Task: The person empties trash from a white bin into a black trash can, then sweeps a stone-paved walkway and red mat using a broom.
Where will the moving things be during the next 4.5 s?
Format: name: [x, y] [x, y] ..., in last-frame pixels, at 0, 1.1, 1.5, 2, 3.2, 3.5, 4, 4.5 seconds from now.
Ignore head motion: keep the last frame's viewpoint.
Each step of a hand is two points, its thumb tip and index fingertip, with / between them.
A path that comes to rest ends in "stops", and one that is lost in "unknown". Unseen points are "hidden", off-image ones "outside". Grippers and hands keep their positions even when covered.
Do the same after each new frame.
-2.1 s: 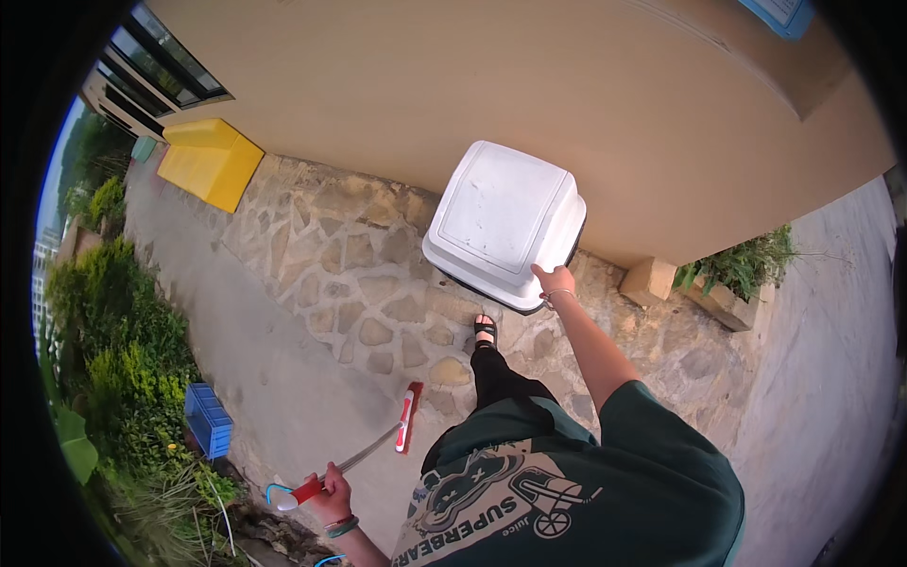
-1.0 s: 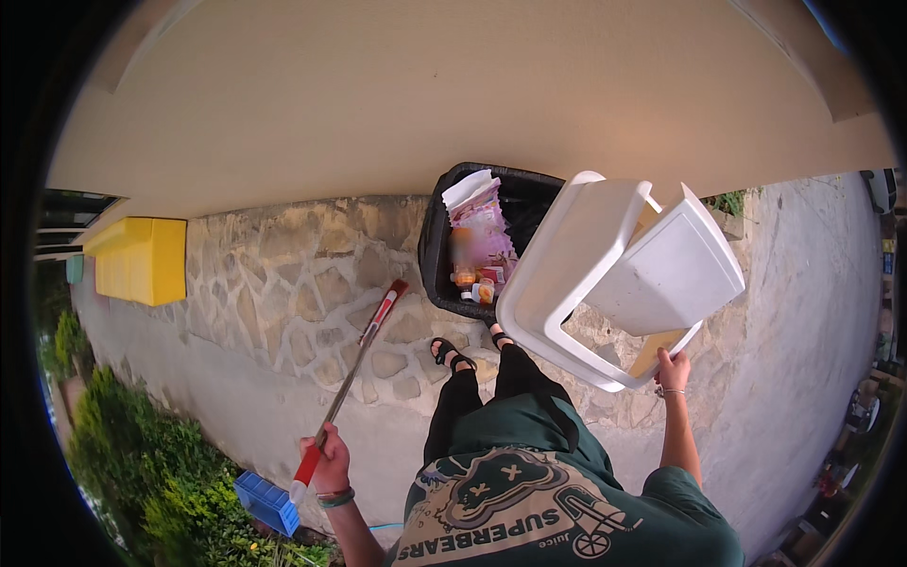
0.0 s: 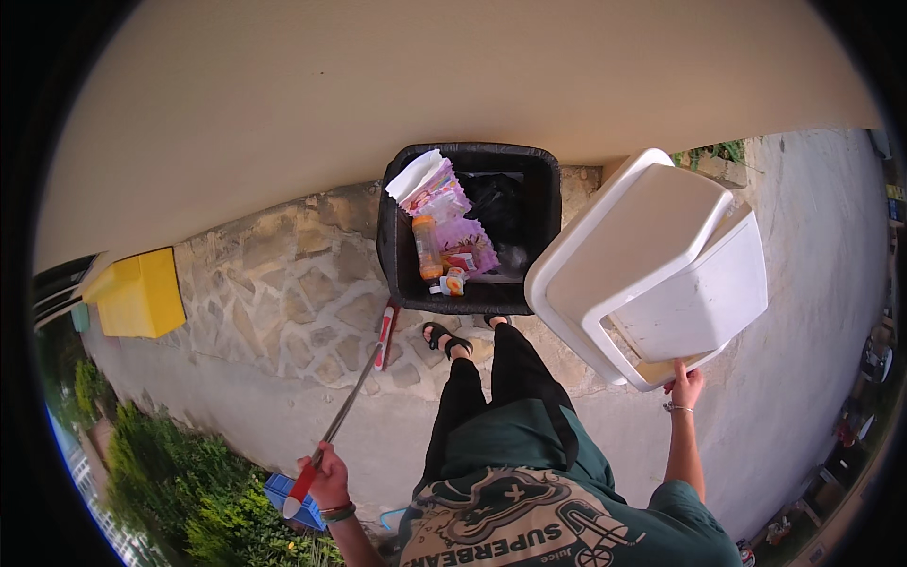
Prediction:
white swing-top trash can lid: [652, 272] [457, 220] [451, 237] hidden hidden hidden hidden hidden
red and white broom with metal handle: [347, 404] [323, 468] [265, 495] [190, 465] [148, 307] [150, 296] [142, 296] [137, 305]
left hand: [302, 455]/[315, 445] [315, 516]/[320, 503] [271, 509]/[274, 510] [192, 468]/[194, 463] [229, 456]/[231, 454] [213, 445]/[213, 441] [203, 431]/[205, 430] [208, 431]/[211, 432]
right hand: [681, 359]/[677, 370] [537, 253]/[556, 252] [488, 294]/[487, 299] [188, 402]/[201, 404] [153, 308]/[154, 304] [152, 299]/[154, 293] [145, 299]/[147, 293] [137, 312]/[140, 305]

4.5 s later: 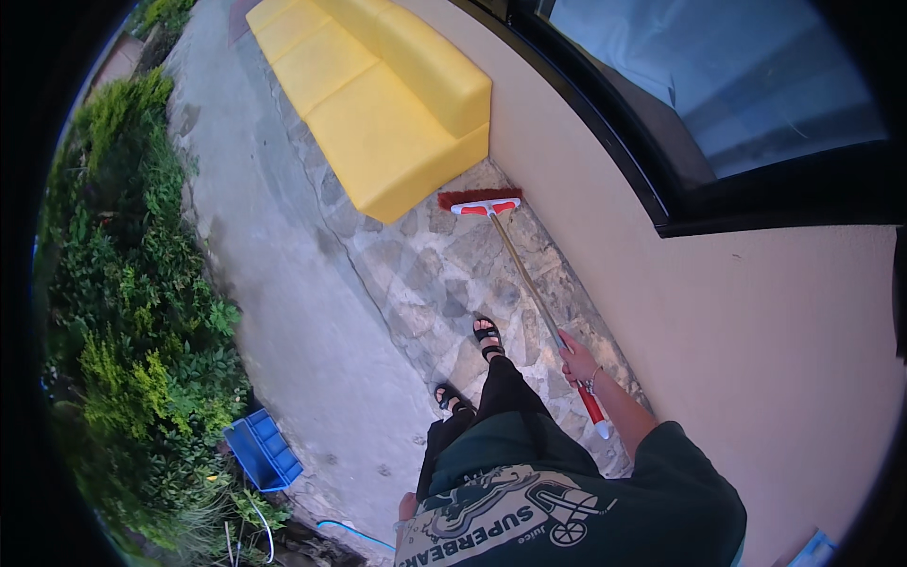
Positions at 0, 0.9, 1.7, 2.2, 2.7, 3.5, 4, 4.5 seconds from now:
red and white broom with metal handle: [536, 298] [504, 267] [498, 306] [499, 446] [496, 326] [512, 402] [524, 373] [534, 453]
left hand: [419, 498]/[417, 498] [348, 483]/[350, 474] [323, 380]/[321, 382] [275, 347]/[287, 340] [277, 319]/[289, 316] [305, 322]/[316, 321] [281, 327]/[286, 323] [322, 350]/[316, 347]
right hand: [561, 351]/[560, 332] [507, 306]/[508, 289] [490, 341]/[497, 325] [461, 473]/[474, 467] [475, 356]/[488, 340] [469, 444]/[490, 427] [504, 404]/[518, 390] [493, 487]/[513, 474]

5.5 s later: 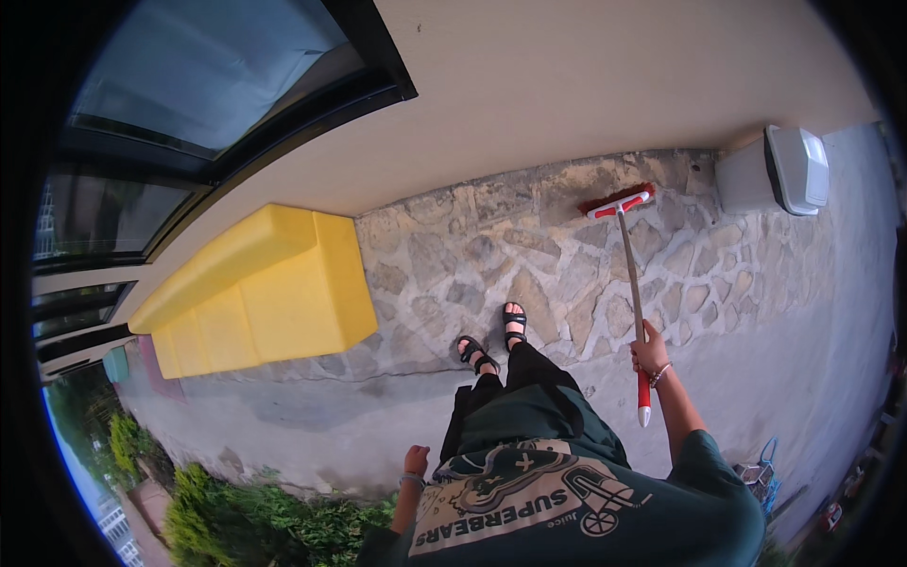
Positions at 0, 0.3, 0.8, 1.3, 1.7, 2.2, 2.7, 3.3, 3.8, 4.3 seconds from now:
red and white broom with metal handle: [635, 295] [547, 305] [506, 267] [594, 288] [449, 324] [564, 269] [517, 324] [620, 311] [563, 416] [544, 417]
left hand: [430, 450]/[426, 451] [429, 443]/[425, 443] [418, 470]/[415, 471] [425, 451]/[423, 449] [417, 456]/[415, 458] [438, 474]/[437, 472] [433, 455]/[434, 459] [461, 484]/[460, 486] [488, 514]/[487, 512] [513, 535]/[512, 533]
right hand: [635, 348]/[643, 321] [571, 356]/[569, 326] [520, 294]/[521, 276] [594, 343]/[605, 310] [476, 353]/[468, 330] [568, 306]/[576, 285] [557, 362]/[546, 336] [637, 345]/[637, 321] [591, 446]/[585, 425] [573, 427]/[578, 426]

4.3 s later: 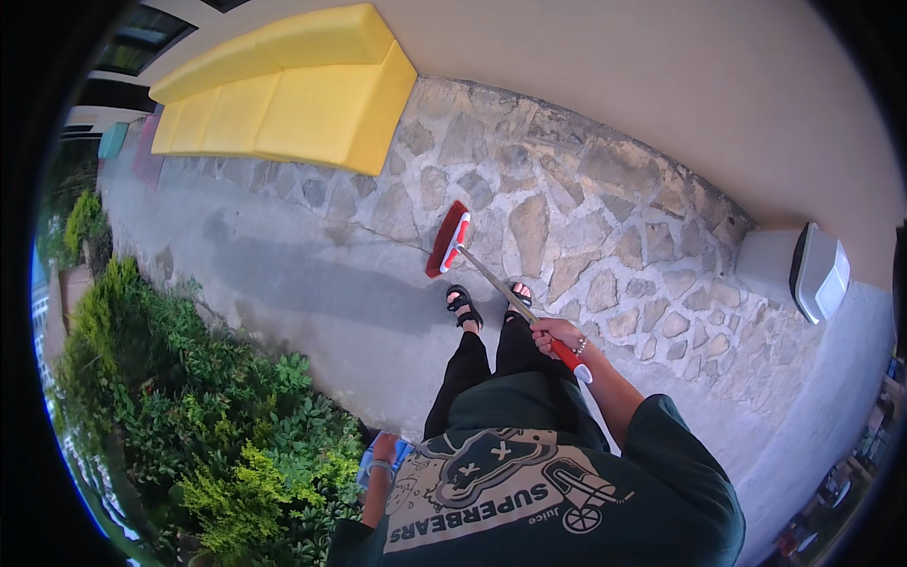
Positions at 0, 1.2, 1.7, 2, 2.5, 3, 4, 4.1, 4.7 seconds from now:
red and white broom with metal handle: [512, 298] [531, 318] [618, 362] [489, 308] [655, 372] [622, 389] [633, 445] [632, 439] [682, 374]
left hand: [397, 439]/[396, 438] [383, 428]/[387, 422] [396, 381]/[392, 381] [364, 373]/[362, 370] [375, 370]/[382, 364] [390, 365]/[386, 365] [416, 346]/[413, 344] [417, 348]/[413, 346] [418, 339]/[410, 341]
right hand: [535, 326]/[540, 328] [547, 350]/[542, 337] [609, 409]/[618, 382] [499, 344]/[497, 325] [641, 404]/[650, 389] [623, 427]/[626, 408] [627, 458]/[631, 464] [632, 447]/[635, 454] [665, 407]/[671, 391]

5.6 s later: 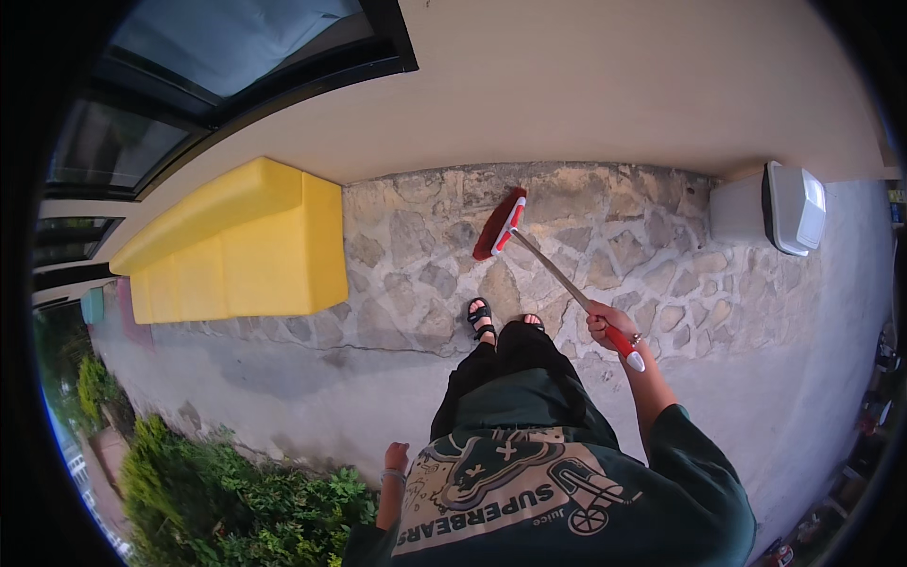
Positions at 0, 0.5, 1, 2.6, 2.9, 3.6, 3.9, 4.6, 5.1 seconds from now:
red and white broom with metal handle: [567, 285] [625, 279] [550, 216] [619, 247] [578, 240] [698, 258] [694, 268] [566, 229] [638, 260]
left hand: [407, 446]/[406, 442] [426, 425]/[425, 421] [444, 415]/[438, 413] [455, 396]/[452, 399] [455, 374]/[449, 377] [441, 380]/[439, 384] [440, 377]/[437, 382] [433, 407]/[429, 407] [443, 392]/[443, 391]
right hand: [593, 310]/[595, 307] [634, 311]/[630, 295] [570, 236]/[573, 238] [629, 289]/[619, 273] [593, 271]/[584, 260] [682, 281]/[688, 274] [691, 307]/[691, 292] [580, 253]/[585, 253] [634, 291]/[634, 283]

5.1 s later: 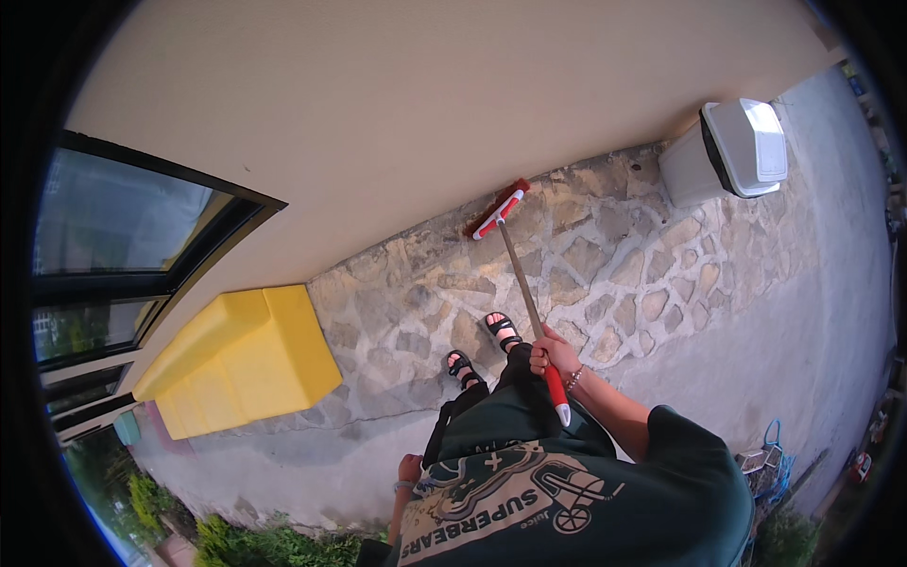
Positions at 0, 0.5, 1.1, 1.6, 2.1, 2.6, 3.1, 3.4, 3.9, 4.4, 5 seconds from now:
red and white broom with metal handle: [531, 308] [465, 288] [594, 265] [397, 434] [318, 507] [264, 504] [237, 502] [229, 510] [218, 511] [214, 515] [200, 505]
left hand: [421, 460]/[421, 458] [418, 458]/[416, 463] [451, 475]/[451, 476] [469, 515]/[474, 513] [482, 508]/[486, 505] [398, 530]/[406, 528] [340, 546]/[343, 544] [309, 553]/[314, 553] [300, 559]/[305, 559] [275, 555]/[278, 556] [272, 557]/[274, 557]
right hand: [534, 342]/[535, 332] [497, 295]/[504, 297] [600, 295]/[604, 294] [436, 442]/[425, 425] [322, 505]/[318, 493] [263, 501]/[262, 499] [236, 500]/[235, 499] [230, 510]/[228, 508] [218, 510]/[218, 509] [217, 518]/[215, 517] [204, 512]/[204, 511]

